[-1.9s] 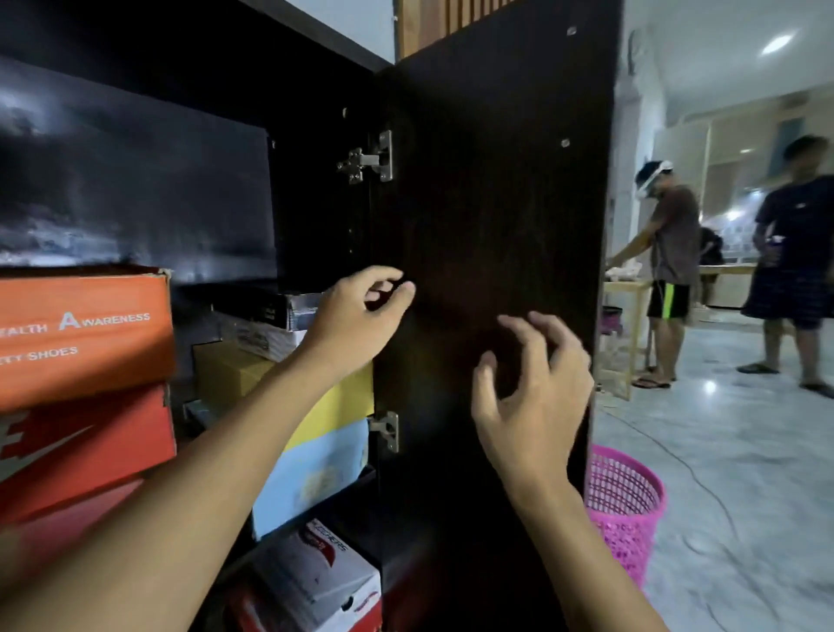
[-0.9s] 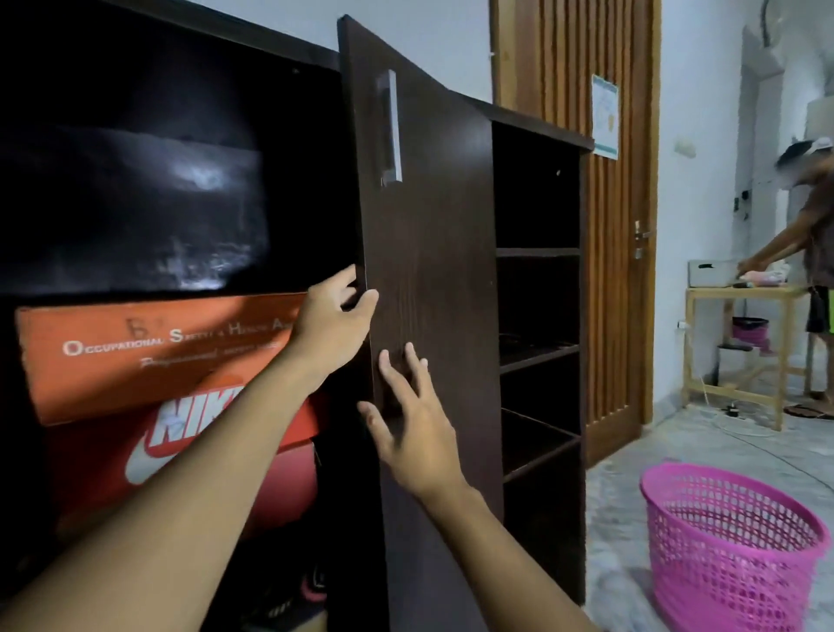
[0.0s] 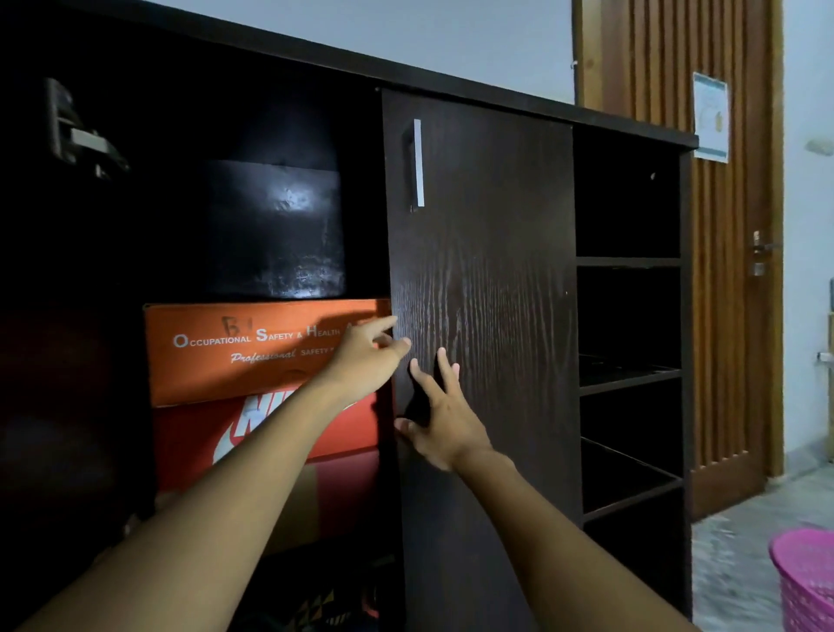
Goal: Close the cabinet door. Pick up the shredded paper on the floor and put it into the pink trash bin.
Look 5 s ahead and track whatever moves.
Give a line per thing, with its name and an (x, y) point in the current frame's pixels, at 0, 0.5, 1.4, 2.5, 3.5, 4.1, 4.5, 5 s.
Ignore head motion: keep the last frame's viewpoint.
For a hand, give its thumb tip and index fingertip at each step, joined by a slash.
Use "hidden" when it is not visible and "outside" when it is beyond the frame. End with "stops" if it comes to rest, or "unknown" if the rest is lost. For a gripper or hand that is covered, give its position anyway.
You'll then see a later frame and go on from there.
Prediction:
dark wooden cabinet door: (46, 352) (46, 352) (260, 439) outside hidden hidden hidden hidden
left hand: (407, 338)/(396, 317) (123, 316)/(127, 238) (398, 388)/(341, 294) outside/(552, 616) outside outside outside outside
right hand: (398, 418)/(411, 360) (213, 564)/(188, 574) (388, 523)/(406, 439) outside outside outside outside outside

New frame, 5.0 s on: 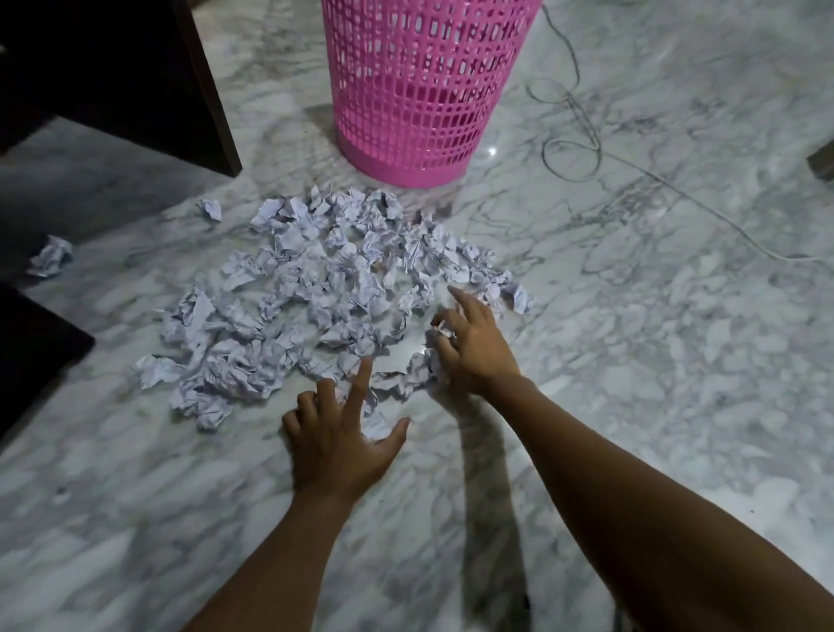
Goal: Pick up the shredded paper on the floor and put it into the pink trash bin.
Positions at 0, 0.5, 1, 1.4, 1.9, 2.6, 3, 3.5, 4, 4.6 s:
bunch of crumpled white paper: (407, 375) (405, 374) (418, 363) (404, 355) (398, 360) (460, 129) outside outside hidden hidden
left hand: (405, 424)/(361, 360) (386, 405)/(372, 397) (404, 397)/(367, 346) (408, 383)/(349, 332) (394, 379)/(377, 359) (440, 168)/(417, 187) outside outside (429, 47)/outside (439, 284)/(407, 237)
right hand: (433, 332)/(437, 315) (418, 364)/(423, 355) (437, 350)/(444, 335) (421, 354)/(425, 312) (415, 368)/(414, 349) (487, 142)/(492, 154) outside outside (496, 190)/(504, 179) (481, 275)/(490, 281)

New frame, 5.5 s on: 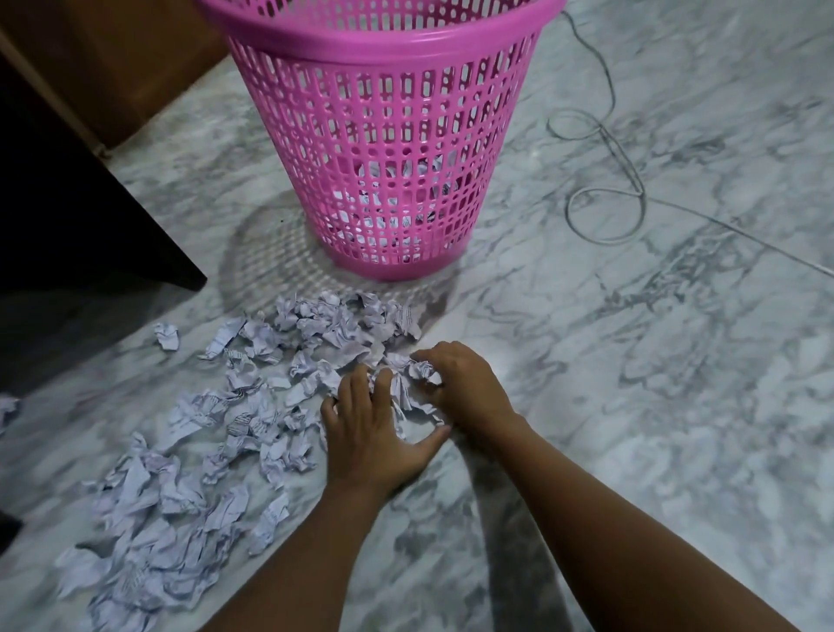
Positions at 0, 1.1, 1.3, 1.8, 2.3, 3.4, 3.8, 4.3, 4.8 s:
bunch of crumpled white paper: (412, 375) (386, 323) (406, 319) (355, 89) outside hidden hidden hidden hidden
bunch of crumpled white paper: (384, 410) (386, 411) (353, 388) (218, 157) outside hidden hidden hidden hidden
bunch of crumpled white paper: (163, 528) (163, 528) (163, 528) (163, 528) (163, 528) (163, 528) (163, 528) (163, 528) (250, 443)
left hand: (447, 426)/(383, 372) (398, 407)/(387, 402) (373, 380)/(365, 379) (259, 151)/(248, 182) outside (330, 287)/(269, 239) (325, 413)/(256, 357) (269, 464)/(168, 436) (292, 475)/(231, 452)
right hand: (419, 380)/(414, 355) (389, 347)/(385, 322) (406, 332)/(407, 325) (367, 146)/(377, 144) outside (414, 344)/(437, 311) (413, 359)/(405, 339) (278, 379)/(277, 318) (289, 389)/(288, 361)

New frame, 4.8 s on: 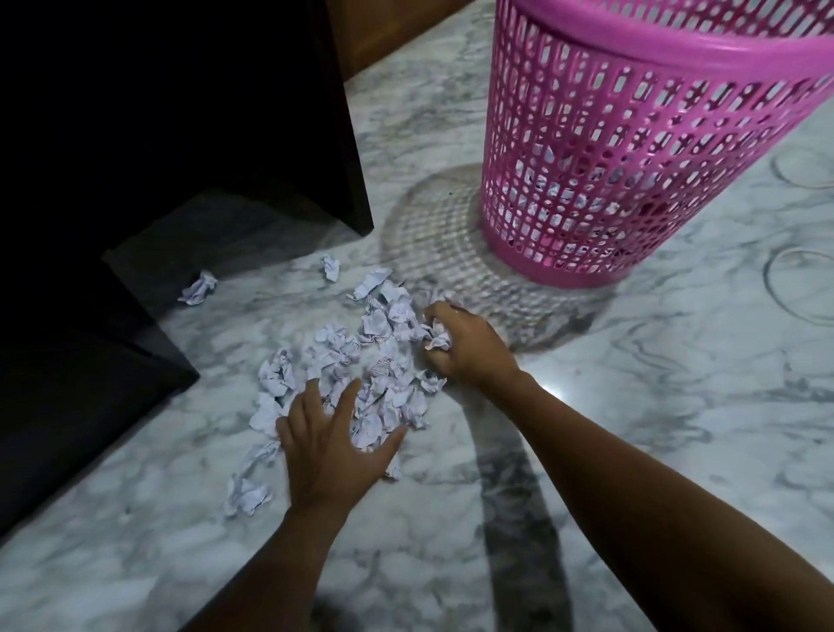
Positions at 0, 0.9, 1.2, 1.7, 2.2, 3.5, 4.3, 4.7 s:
bunch of crumpled white paper: (371, 384) (377, 411) (378, 375) hidden outside hidden hidden hidden
bunch of crumpled white paper: hidden hidden hidden hidden hidden (429, 414) (406, 419) (489, 360)
bunch of crumpled white paper: hidden hidden hidden hidden hidden hidden (291, 439) (364, 412)
left hand: (403, 427)/(355, 386) (376, 432)/(365, 408) (381, 381)/(377, 360) outside outside (341, 363)/(301, 322) (378, 451)/(309, 411) (387, 436)/(377, 414)
right hand: (421, 351)/(426, 326) (387, 425)/(382, 391) (390, 376)/(395, 365) outside outside (405, 342)/(428, 279) (413, 436)/(413, 399) (473, 359)/(469, 345)

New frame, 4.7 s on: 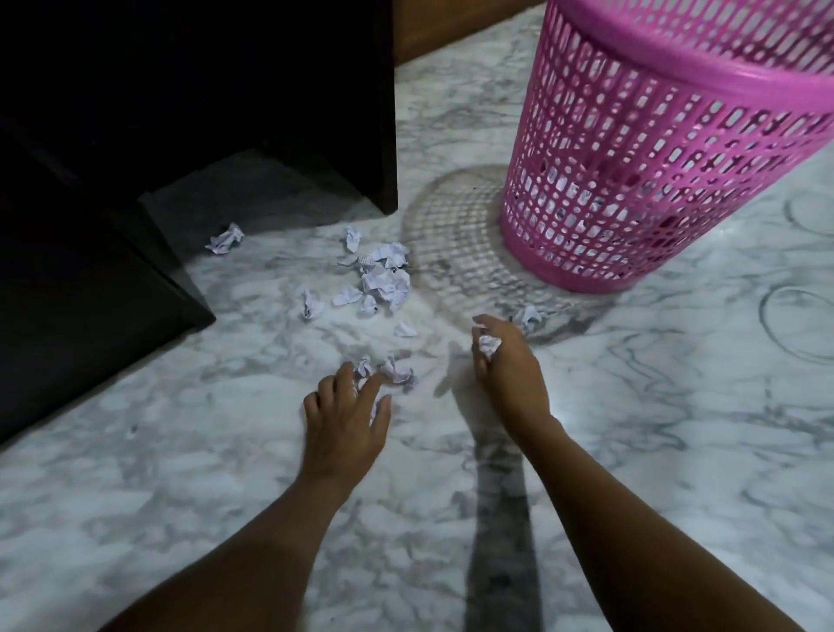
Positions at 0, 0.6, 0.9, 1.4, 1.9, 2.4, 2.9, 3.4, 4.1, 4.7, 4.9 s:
bunch of crumpled white paper: (489, 345) (509, 322) (394, 376) (416, 313) (374, 293) (422, 280) (417, 311) (356, 257) (363, 249) (338, 277) (379, 241)
bunch of crumpled white paper: (365, 375) (368, 373) (366, 371) (321, 306) (333, 297) (356, 304) (359, 300) (322, 307) (242, 233) (274, 237) (305, 208)
left hand: (383, 400)/(376, 380) (364, 384)/(367, 365) (367, 386)/(371, 368) (318, 322)/(320, 313) (329, 307)/(326, 284) (361, 312)/(351, 291) (368, 303)/(361, 297) (325, 295)/(320, 306) (251, 238)/(253, 243) (277, 239)/(276, 253) (313, 211)/(307, 228)
right hand: (474, 341)/(472, 328) (502, 325)/(501, 332) (382, 382)/(378, 347) (393, 321)/(406, 322) (364, 302)/(365, 276) (407, 295)/(424, 297) (403, 326)/(420, 329) (337, 266)/(358, 248) (346, 257)/(351, 255) (336, 291)/(348, 289) (369, 258)/(373, 266)

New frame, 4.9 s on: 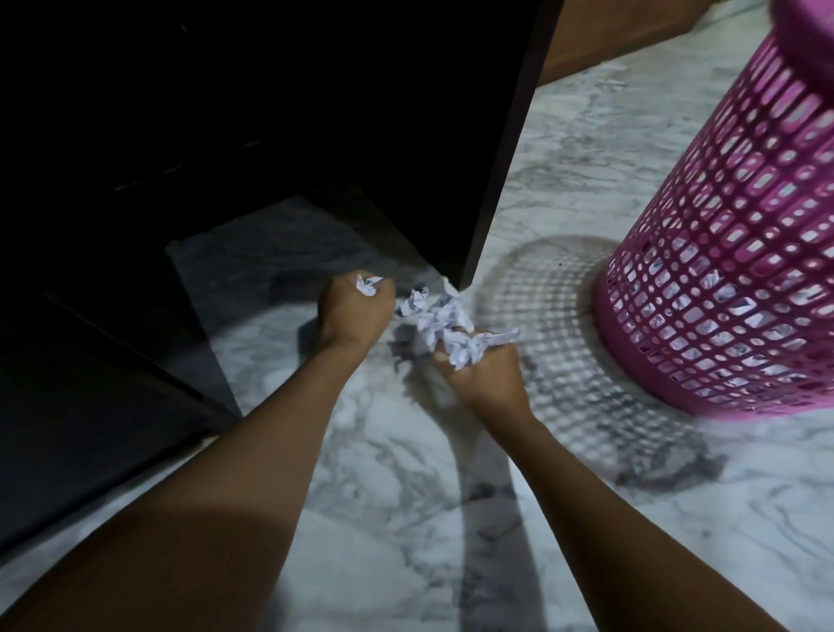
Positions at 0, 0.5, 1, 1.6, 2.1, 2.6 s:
pink plastic trash bin: (736, 241) (736, 241) (736, 241) (736, 241) (716, 247) (522, 352)
bunch of crumpled white paper: (456, 332) (524, 334) (755, 155) outside hidden hidden
bunch of crumpled white paper: (367, 284) (432, 304) (551, 171) outside hidden hidden
left hand: (376, 287)/(367, 309) (443, 301)/(428, 301) (623, 162)/(606, 183) outside (805, 79)/(760, 71) (345, 237)/(346, 249)
right hand: (442, 352)/(447, 364) (504, 344)/(505, 351) (677, 173)/(671, 188) outside outside outside

